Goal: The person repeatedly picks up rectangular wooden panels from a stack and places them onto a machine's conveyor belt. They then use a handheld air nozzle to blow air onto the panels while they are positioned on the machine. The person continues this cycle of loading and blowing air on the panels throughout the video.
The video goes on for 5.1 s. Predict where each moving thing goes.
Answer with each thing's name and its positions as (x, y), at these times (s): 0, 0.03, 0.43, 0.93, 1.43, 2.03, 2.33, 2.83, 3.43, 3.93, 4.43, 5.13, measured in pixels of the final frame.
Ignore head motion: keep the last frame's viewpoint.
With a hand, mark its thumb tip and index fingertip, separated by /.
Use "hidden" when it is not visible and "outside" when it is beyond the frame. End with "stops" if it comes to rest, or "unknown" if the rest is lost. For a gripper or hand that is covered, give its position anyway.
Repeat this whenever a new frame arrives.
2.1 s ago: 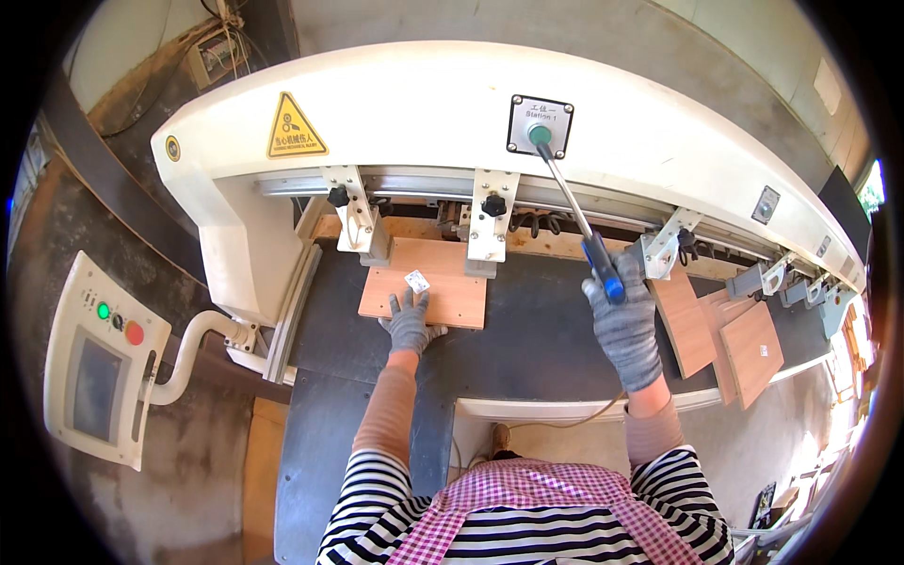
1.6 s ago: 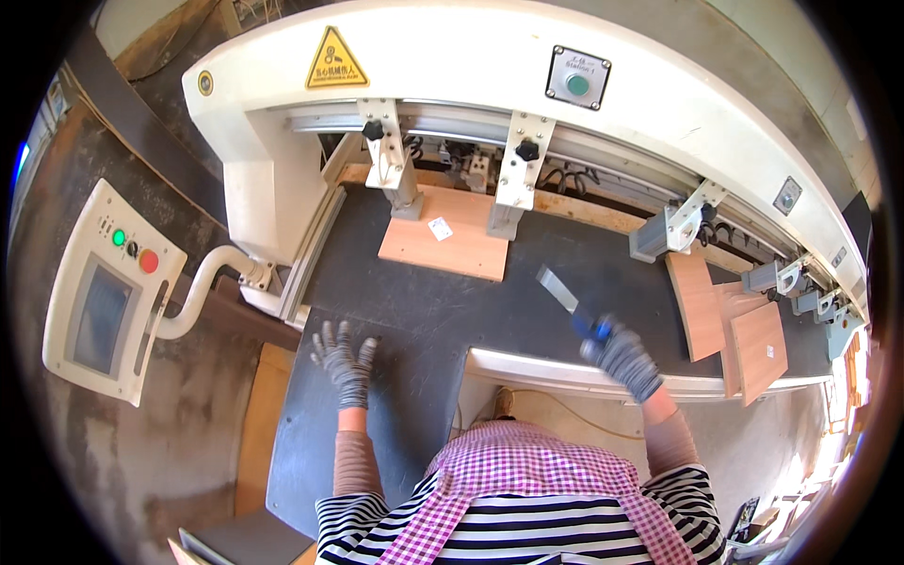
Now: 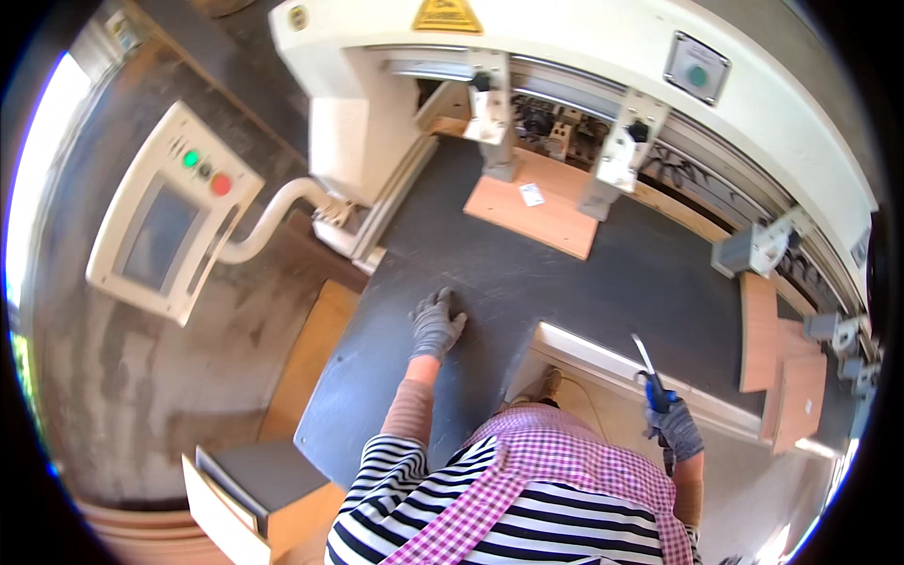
blue and black air blow gun: (655, 391) (652, 393) (662, 388) (663, 385) (663, 392) (680, 407) (685, 406) (649, 410) (703, 412) (703, 381) (614, 377) (652, 380)
small wooden panel with white label: (535, 202) (535, 202) (535, 202) (535, 202) (535, 202) (535, 202) (535, 202) (535, 202) (535, 202) (535, 202) (526, 209) (580, 322)
right hand: (647, 414)/(648, 408) (644, 413)/(645, 408) (650, 403)/(651, 403) (647, 399)/(649, 399) (656, 407)/(658, 402) (663, 422)/(665, 421) (666, 420)/(670, 419) (642, 422)/(644, 415) (682, 420)/(682, 424) (680, 386)/(681, 396) (632, 381)/(636, 373) (640, 388)/(635, 386)

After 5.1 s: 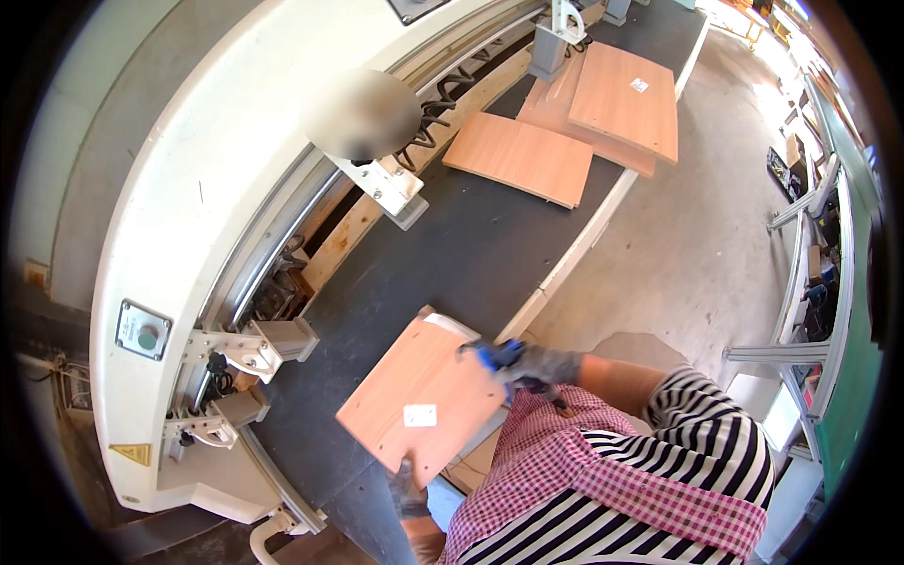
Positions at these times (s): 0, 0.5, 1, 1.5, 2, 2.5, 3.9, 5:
blue and black air blow gun: (499, 356) (608, 213) (593, 258) (497, 485) (500, 520) (537, 422) (357, 374) (307, 306)
small wooden panel with white label: (421, 394) (526, 189) (507, 153) stops
larger wooden panel with groove: hidden hidden hidden outside hidden outside (333, 410) (334, 394)
left hand: (402, 454)/(397, 442) (472, 225)/(458, 213) (502, 552)/(495, 552) outside outside outside (424, 419)/(377, 414) (421, 408)/(380, 407)
right hand: (495, 382)/(499, 373) (591, 230)/(596, 228) (581, 243)/(569, 255) (531, 505)/(535, 490) (519, 525)/(519, 515) (555, 435)/(551, 425) (370, 386)/(372, 376) (328, 332)/(325, 320)

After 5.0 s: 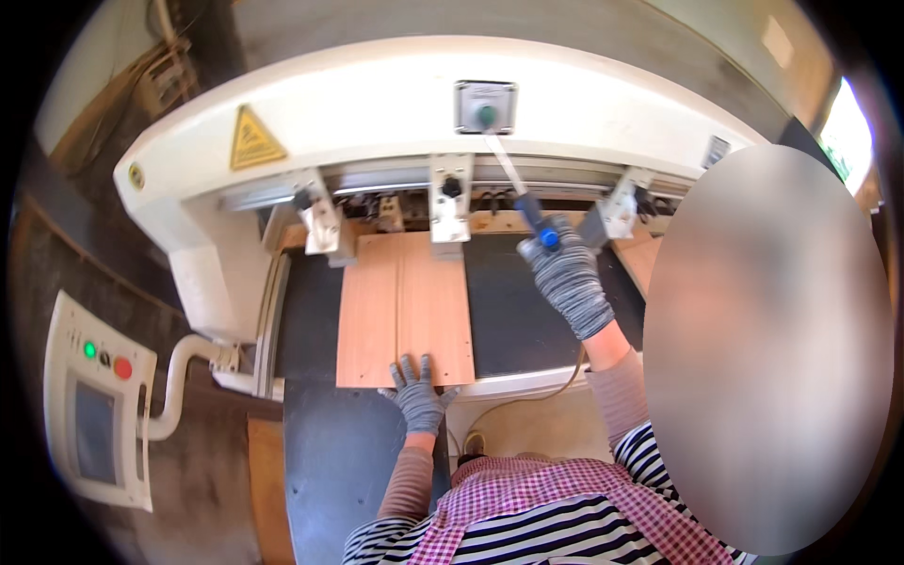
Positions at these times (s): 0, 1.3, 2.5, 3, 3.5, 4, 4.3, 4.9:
blue and black air blow gun: (534, 218) (642, 449) (600, 467) (625, 429) (604, 436) (591, 453) (617, 427) (603, 436)
left hand: (456, 392)/(423, 359) (641, 469)/(658, 434) unknown
right hand: (523, 254)/(535, 242) (641, 463)/(630, 456) (603, 485)/(603, 478) (612, 453)/(615, 450) (602, 458)/(603, 450) (600, 464)/(601, 457) (608, 449)/(610, 441) (604, 453)/(605, 444)

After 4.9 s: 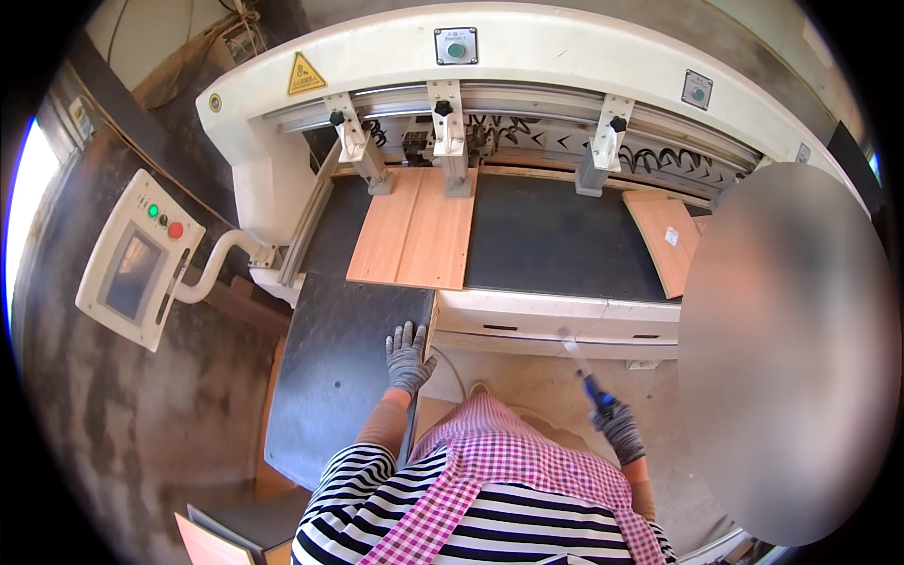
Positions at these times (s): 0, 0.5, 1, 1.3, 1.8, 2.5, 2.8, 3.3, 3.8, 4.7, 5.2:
blue and black air blow gun: (595, 391) (617, 343) (571, 321) (490, 250) (426, 231) (405, 274) (412, 227) (416, 214) (513, 149) (564, 368) (684, 416)
larger wooden panel with groove: (414, 229) (414, 229) (414, 229) (422, 232) (400, 260) (397, 271) (403, 249) (410, 239) (413, 233) stops
left hand: (433, 358)/(420, 327) (383, 358)/(365, 347) (346, 293)/(330, 289) (356, 268)/(347, 270) (444, 343)/(440, 342) (414, 372)/(395, 327) (432, 336)/(427, 297) (447, 314)/(439, 278) (441, 317)/(432, 285) (348, 401)/(326, 385) (417, 367)/(411, 343)
right hand: (594, 410)/(597, 402) (596, 370)/(601, 368) (574, 333)/(572, 336) (486, 272)/(491, 267) (428, 253)/(434, 247) (411, 284)/(424, 266) (415, 242)/(425, 220) (422, 226)/(426, 207) (504, 167)/(515, 147) (566, 383)/(564, 374) (686, 409)/(678, 409)

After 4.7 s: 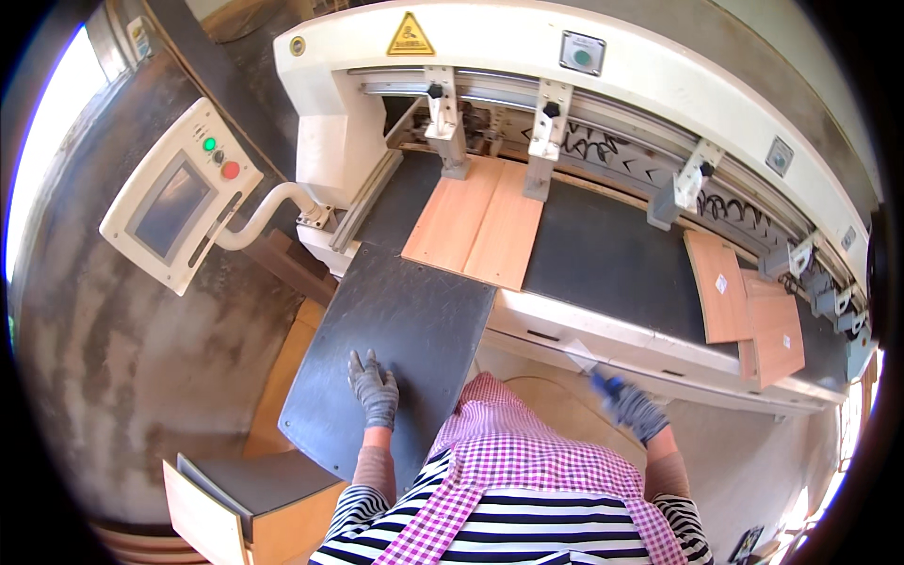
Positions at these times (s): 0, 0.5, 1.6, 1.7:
blue and black air blow gun: (606, 384) (701, 452) (595, 433) (601, 425)
left hand: (387, 374)/(368, 354) (470, 355)/(468, 330) (499, 384)/(505, 368) (497, 386)/(502, 370)
right hand: (605, 399)/(604, 390) (704, 447)/(697, 445) (606, 445)/(612, 440) (608, 443)/(614, 439)

